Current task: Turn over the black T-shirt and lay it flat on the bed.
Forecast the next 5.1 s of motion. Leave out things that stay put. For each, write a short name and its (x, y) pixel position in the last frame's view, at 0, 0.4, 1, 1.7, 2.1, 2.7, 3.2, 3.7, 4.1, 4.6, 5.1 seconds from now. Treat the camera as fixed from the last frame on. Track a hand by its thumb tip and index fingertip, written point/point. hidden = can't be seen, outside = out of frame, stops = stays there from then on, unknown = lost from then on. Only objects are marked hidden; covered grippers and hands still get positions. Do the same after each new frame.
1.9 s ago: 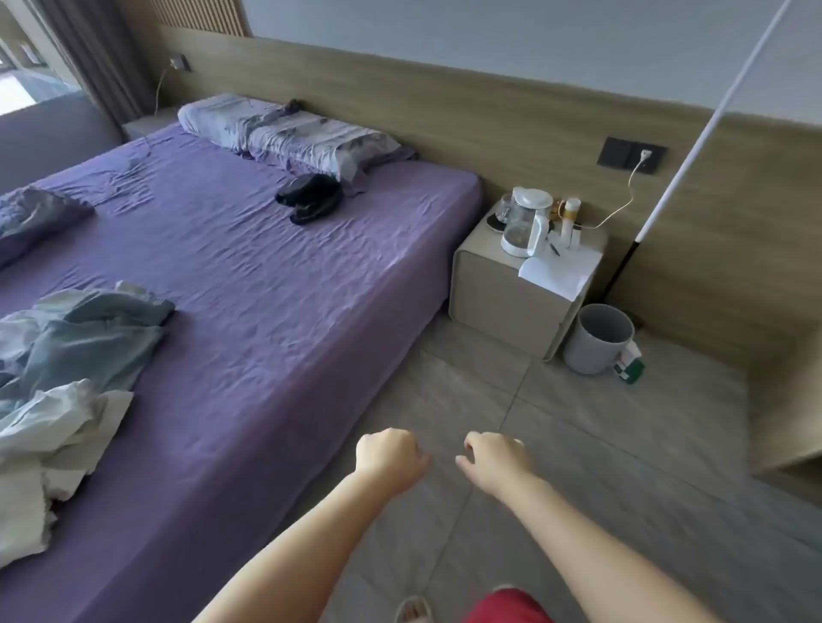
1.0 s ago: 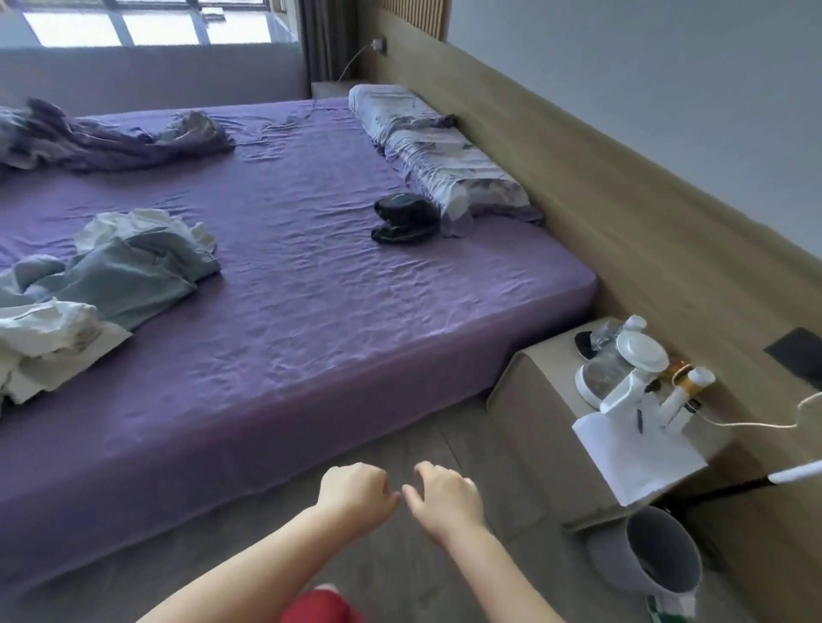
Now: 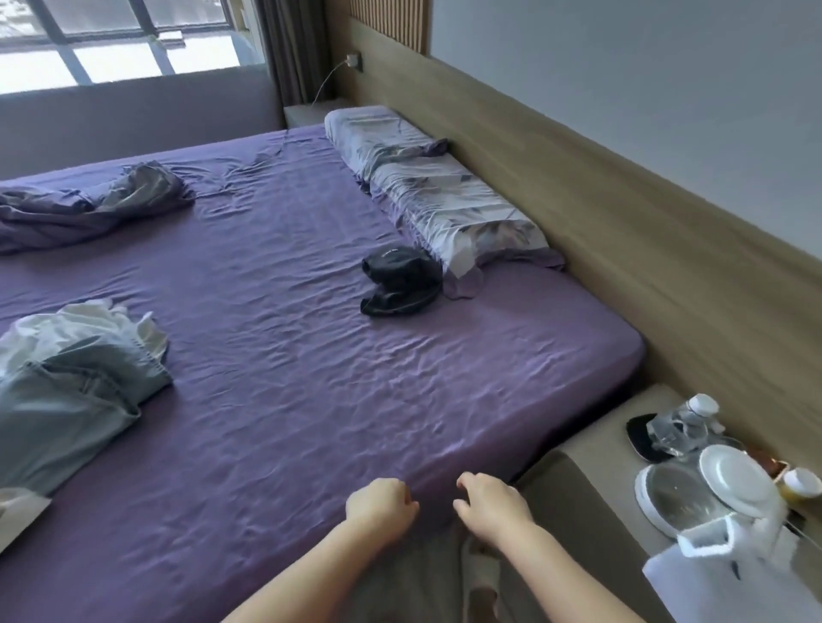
black T-shirt: (402, 280) (402, 280) (402, 280) (402, 280) (402, 280) (400, 278) (394, 265) (389, 243) (366, 232) (343, 268) (284, 276)
left hand: (414, 496)/(404, 500) (429, 442)/(418, 452) (396, 401)/(392, 416) (390, 279)/(384, 291) (397, 271)/(391, 284) (389, 280)/(377, 278) (379, 259)/(380, 261) (371, 214)/(373, 230) (347, 237)/(350, 223) (304, 245)/(298, 249) (254, 251)/(235, 267)
right hand: (456, 492)/(458, 476) (477, 426)/(475, 423) (442, 385)/(443, 383) (417, 281)/(420, 275) (413, 267)/(416, 264) (403, 273)/(403, 266) (404, 246)/(402, 245) (393, 220)/(390, 209) (384, 222)/(382, 210) (343, 224)/(339, 212) (317, 224)/(317, 213)

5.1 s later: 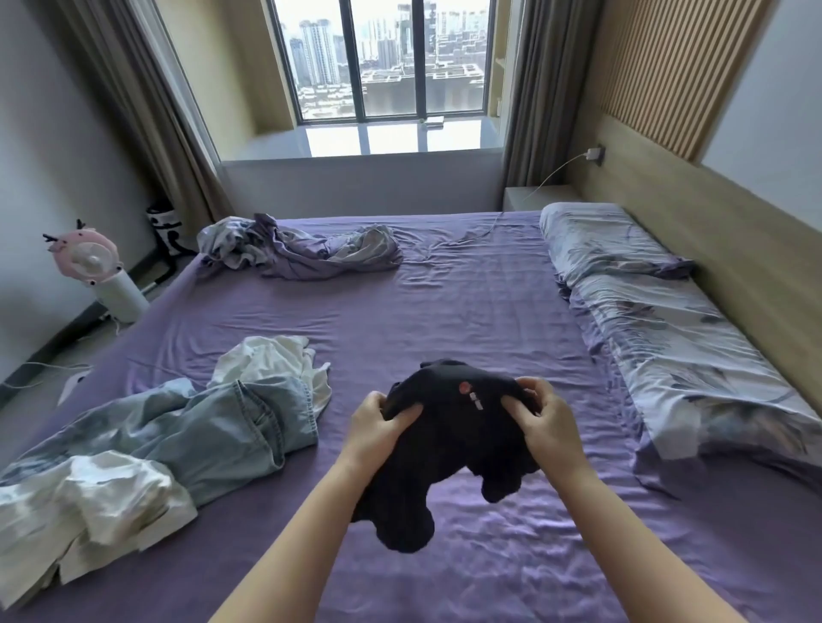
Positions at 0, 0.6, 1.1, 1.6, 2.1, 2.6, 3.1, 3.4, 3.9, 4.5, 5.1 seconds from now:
black T-shirt: (443, 439) (444, 456) (481, 481) (482, 521) (511, 574) (500, 555) (519, 591) (496, 572) (483, 551) (466, 569) (516, 547)
left hand: (423, 406)/(398, 414) (438, 417)/(453, 379) (500, 409)/(474, 381) (453, 444)/(455, 460) (505, 517)/(494, 483) (464, 461)/(470, 469) (520, 537)/(510, 523) (484, 457)/(497, 466) (455, 467)/(443, 441) (429, 427)/(448, 452) (477, 455)/(486, 454)
right hand: (502, 396)/(507, 385) (461, 404)/(451, 385) (524, 375)/(511, 367) (533, 473)/(516, 478) (525, 456)/(494, 475) (532, 487)/(522, 492) (559, 470)/(557, 472) (534, 478)/(542, 440) (551, 456)/(549, 458) (484, 504)/(484, 493) (509, 491)/(512, 452)

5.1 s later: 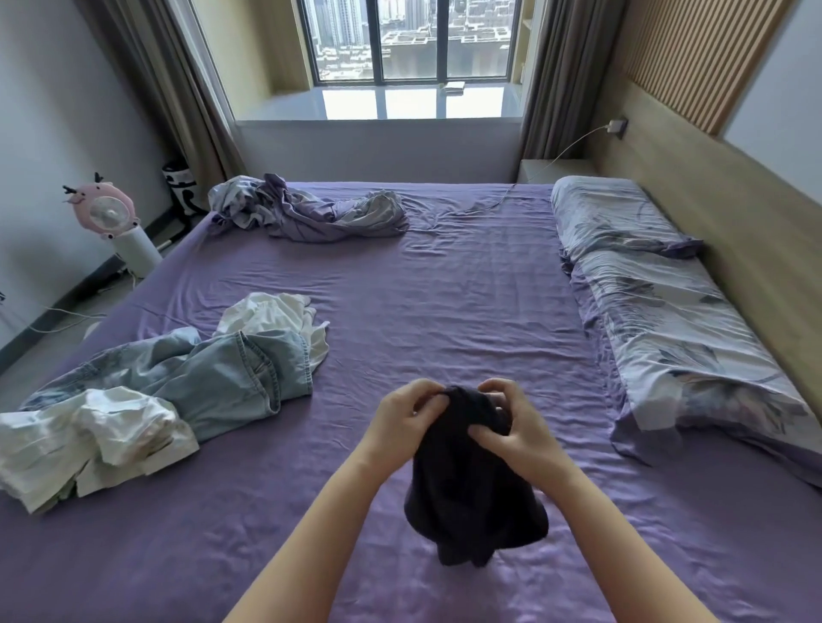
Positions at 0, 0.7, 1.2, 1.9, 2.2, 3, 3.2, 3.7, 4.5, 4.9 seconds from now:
black T-shirt: (469, 478) (437, 459) (472, 476) (488, 481) (456, 471) (445, 467) (469, 482) (452, 460) (466, 468) (478, 466)
left hand: (442, 396)/(450, 396) (399, 363)/(407, 370) (455, 406)/(460, 406) (469, 412)/(462, 416) (450, 399)/(457, 406) (416, 422)/(427, 399) (453, 434)/(453, 428) (421, 367)/(425, 372) (468, 421)/(453, 408) (456, 381)/(467, 381)
right hand: (468, 429)/(474, 395) (472, 419)/(469, 414) (468, 410)/(472, 402) (475, 407)/(476, 392) (497, 438)/(501, 410) (474, 411)/(461, 401) (479, 406)/(469, 396) (532, 460)/(528, 421) (478, 390)/(475, 391) (502, 435)/(506, 395)

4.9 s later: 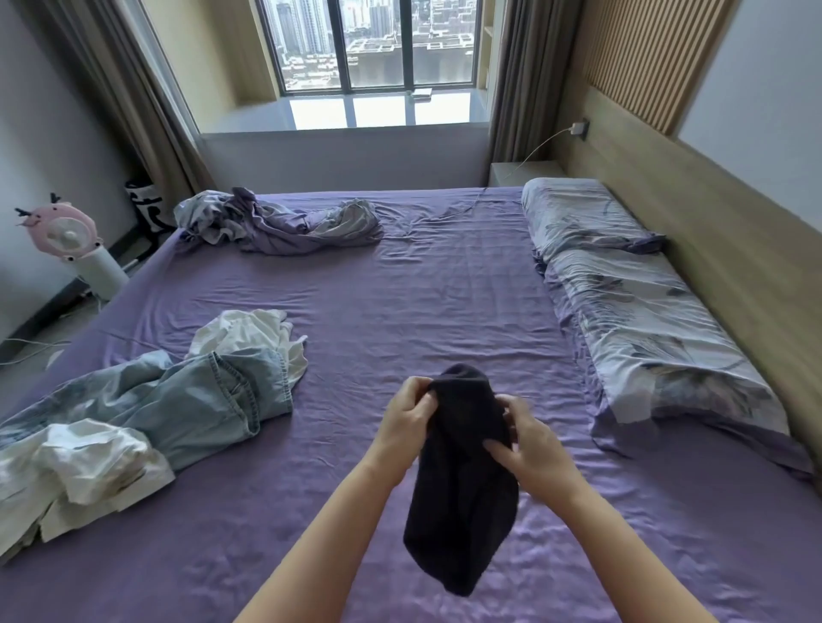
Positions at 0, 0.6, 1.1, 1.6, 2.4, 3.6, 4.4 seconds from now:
black T-shirt: (460, 478) (437, 481) (443, 472) (442, 479) (431, 488) (470, 483) (441, 459)
left hand: (433, 393)/(443, 392) (413, 378)/(412, 392) (442, 429)/(422, 414) (419, 385)/(428, 384) (436, 426)/(422, 384) (412, 429)/(429, 403) (413, 390)/(436, 332)
right hand: (482, 444)/(484, 404) (456, 438)/(454, 427) (455, 390)/(443, 389) (488, 419)/(488, 396) (458, 375)/(460, 377) (488, 367)/(477, 378) (464, 364)/(456, 363)

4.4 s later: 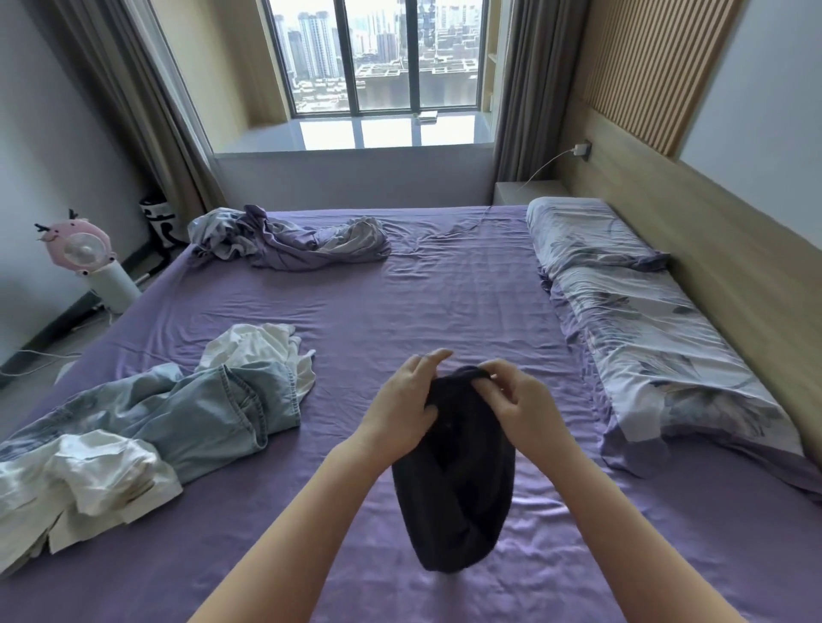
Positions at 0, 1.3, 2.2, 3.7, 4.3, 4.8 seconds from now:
black T-shirt: (455, 473) (459, 452) (445, 466) (451, 492) (440, 478) (391, 475)
left hand: (427, 403)/(450, 347) (460, 416)/(452, 390) (436, 399)/(430, 416) (460, 406)/(450, 404) (398, 366)/(401, 380) (385, 362)/(376, 392)
right hand: (477, 379)/(469, 377) (488, 379)/(481, 379) (480, 380)/(474, 380) (465, 394)/(468, 378) (485, 431)/(467, 417) (434, 446)/(449, 443)

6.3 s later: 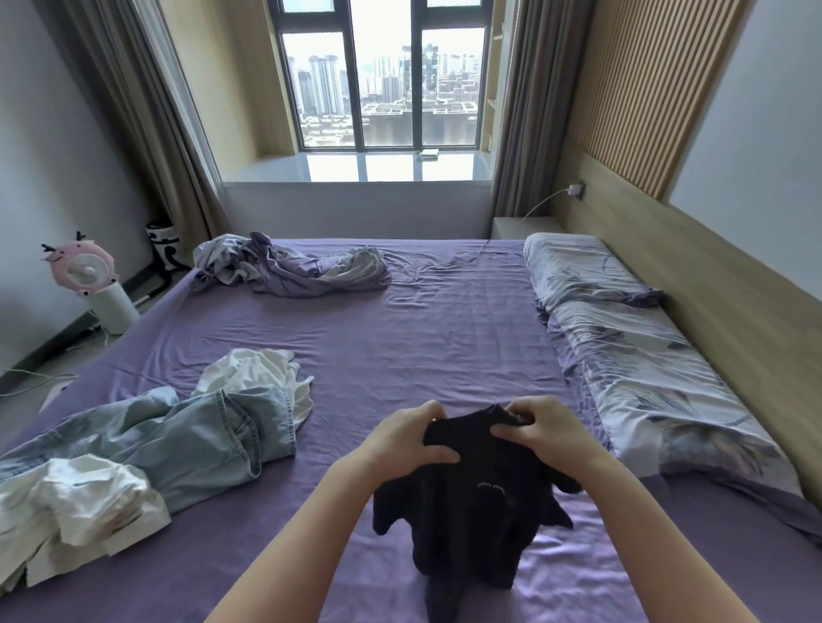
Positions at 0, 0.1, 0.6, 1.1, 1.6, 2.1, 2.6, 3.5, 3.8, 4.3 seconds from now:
black T-shirt: (469, 501) (471, 500) (468, 475) (464, 426) (484, 420) (430, 452) (367, 516) (377, 590) (393, 539) (403, 495)
left hand: (456, 453)/(438, 429) (441, 455)/(427, 432) (409, 413)/(392, 418) (412, 352)/(393, 354) (363, 323)/(379, 317) (310, 314)/(310, 311) (276, 427)/(238, 416) (304, 446)/(307, 442) (331, 443)/(335, 443) (359, 406)/(354, 409)
right hand: (489, 431)/(499, 429) (487, 425)/(508, 428) (537, 390)/(527, 388) (566, 328)/(555, 321) (537, 342)/(560, 342) (534, 360)/(531, 356) (503, 387)/(501, 397) (465, 461)/(465, 459) (463, 442)/(463, 444) (467, 421)/(470, 420)

